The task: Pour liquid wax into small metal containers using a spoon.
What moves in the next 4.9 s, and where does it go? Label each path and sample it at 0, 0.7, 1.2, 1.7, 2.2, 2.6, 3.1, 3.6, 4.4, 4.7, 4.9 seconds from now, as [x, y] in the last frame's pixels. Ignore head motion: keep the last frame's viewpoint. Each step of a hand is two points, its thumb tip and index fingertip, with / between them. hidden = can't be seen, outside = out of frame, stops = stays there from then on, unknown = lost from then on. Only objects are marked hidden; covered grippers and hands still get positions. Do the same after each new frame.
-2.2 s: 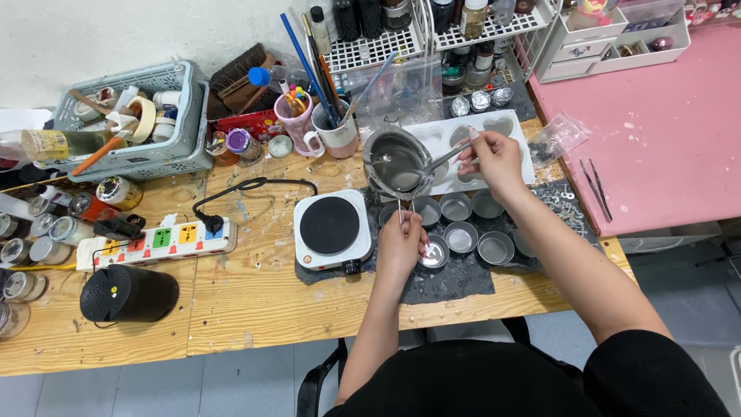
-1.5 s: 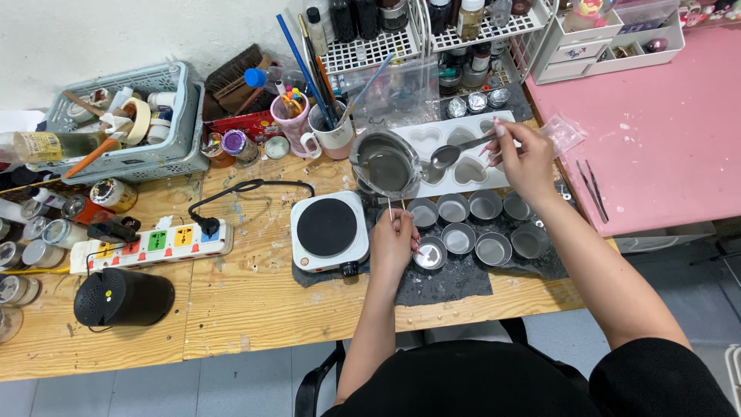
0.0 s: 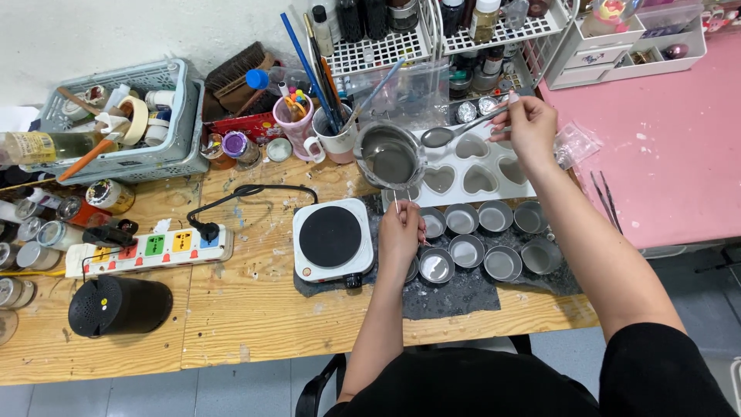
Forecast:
small steel melting pot with wire handle: [390, 158] [391, 157] [393, 157] [390, 159] [384, 162] [381, 175] [372, 192] [358, 195] [342, 187] stops
metal spoon: [461, 127] [453, 121] [429, 157] [455, 125] [466, 125] [454, 125] [402, 185] [395, 185] [435, 162] [425, 166] [430, 154]
left hand: [414, 206]/[418, 210] [415, 206]/[419, 211] [419, 207]/[422, 213] [415, 208]/[418, 212] [410, 211]/[415, 215] [406, 227]/[410, 232] [398, 250]/[403, 252] [385, 255]/[391, 256] [373, 244]/[378, 247] stops
right hand: [512, 94]/[499, 107] [501, 108]/[494, 108] [455, 126]/[447, 140] [508, 90]/[495, 105] [494, 115]/[488, 113] [515, 101]/[500, 108] [432, 165]/[425, 166] [430, 146]/[420, 159] [473, 131]/[464, 141] [449, 156]/[443, 153] [469, 135]/[460, 136]

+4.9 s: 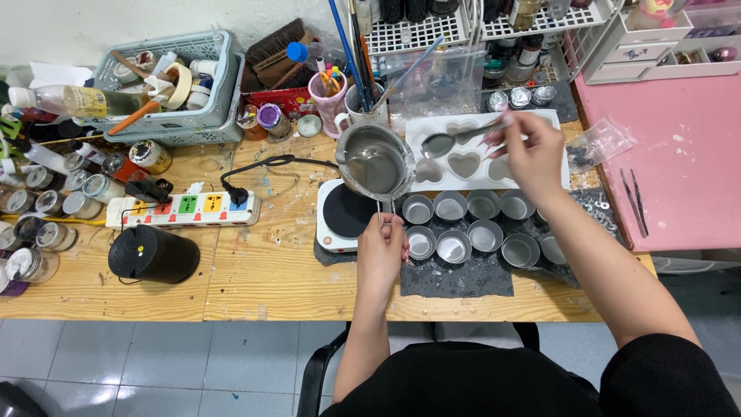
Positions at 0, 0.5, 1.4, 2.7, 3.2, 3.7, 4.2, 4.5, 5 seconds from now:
small steel melting pot with wire handle: [375, 161] [399, 161] [368, 158] [411, 119] [415, 109] [427, 105] [428, 105] [417, 107] [419, 106]
metal spoon: [463, 136] [430, 158] [463, 142] [493, 122] [477, 110] [467, 112] [470, 113] [468, 106] [458, 123]
left hand: [399, 219]/[403, 224] [415, 220]/[417, 228] [391, 213]/[394, 223] [399, 169]/[393, 182] [400, 154]/[389, 155] [394, 153]/[393, 154] [395, 153]/[395, 152] [404, 154]/[393, 150] [405, 157]/[393, 160]
right hand: [505, 118]/[496, 120] [463, 142]/[456, 139] [514, 109]/[501, 122] [547, 97]/[533, 104] [521, 100]/[510, 97] [492, 121]/[484, 112] [493, 125]/[484, 115] [503, 117]/[495, 107] [484, 137]/[477, 130]

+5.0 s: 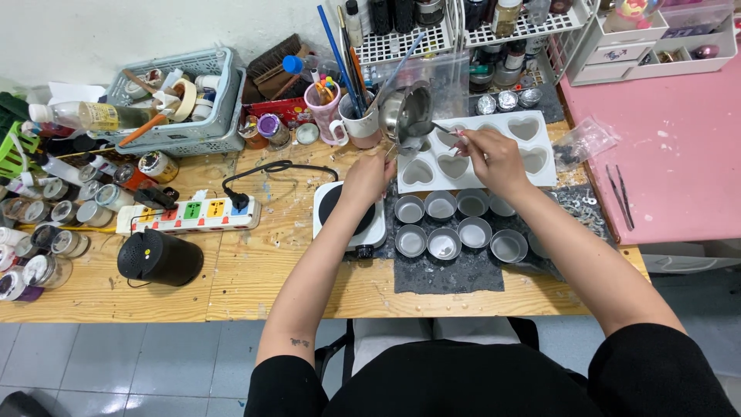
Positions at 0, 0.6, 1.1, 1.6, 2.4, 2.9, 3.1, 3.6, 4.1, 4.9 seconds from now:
small steel melting pot with wire handle: [405, 114] [402, 112] [402, 114] [403, 113] [365, 150] [377, 165] [383, 170] [396, 182] [399, 181] [374, 186]
metal spoon: [440, 127] [437, 125] [428, 137] [430, 134] [437, 168] [446, 153] [447, 150] [446, 149] [446, 147] [449, 157]
left hand: [394, 162]/[383, 165] [393, 159]/[383, 164] [395, 161]/[385, 167] [397, 162]/[389, 170] [368, 203]/[366, 218] [373, 218]/[368, 231] [376, 224]/[371, 237] [382, 226]/[373, 241] [381, 228]/[375, 241] [354, 233]/[355, 248]
right hand: [465, 140]/[458, 133] [478, 124]/[463, 124] [454, 149]/[448, 143] [459, 145]/[452, 137] [468, 192]/[459, 179] [479, 166]/[471, 157] [479, 163]/[472, 153] [477, 163]/[470, 152] [479, 162]/[472, 151] [484, 168]/[477, 159]

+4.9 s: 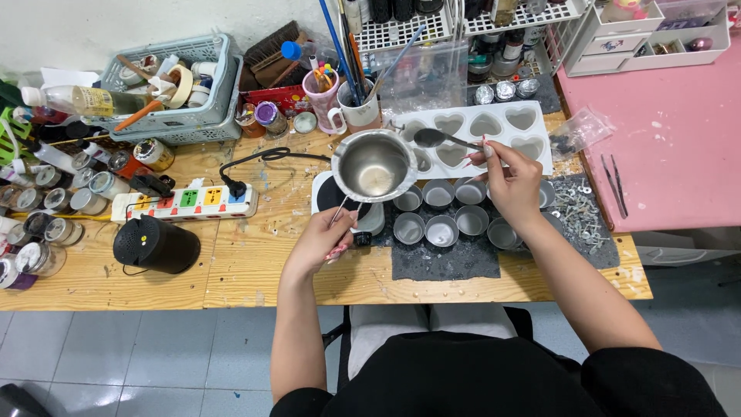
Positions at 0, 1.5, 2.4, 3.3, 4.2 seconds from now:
small steel melting pot with wire handle: [374, 167] [342, 181] stops
metal spoon: [449, 139] [363, 185] stops
left hand: [354, 214]/[355, 230] [341, 236]/[352, 231] [499, 266]/[501, 256] [517, 267]/[517, 245] [572, 238]/[571, 226]
right hand: [485, 150]/[478, 141] [423, 194]/[417, 165] [550, 248]/[576, 211] [540, 247]/[573, 215] [580, 220]/[592, 195]

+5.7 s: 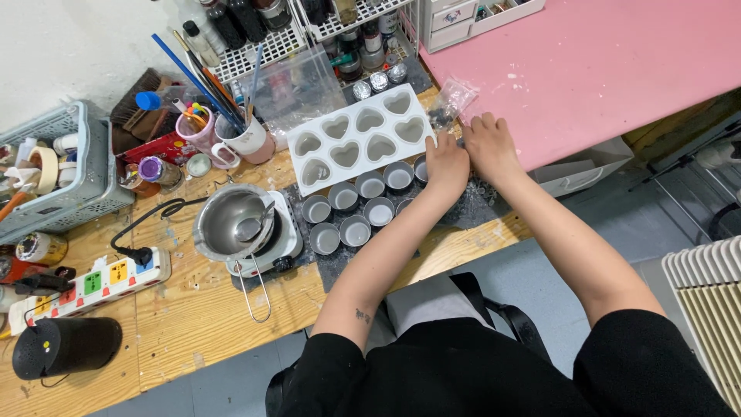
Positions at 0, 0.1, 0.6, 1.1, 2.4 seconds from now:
right hand: [474, 144]/[474, 135] [466, 144]/[469, 138] [472, 157]/[469, 145] [490, 185]/[491, 168] [496, 175]/[503, 169]

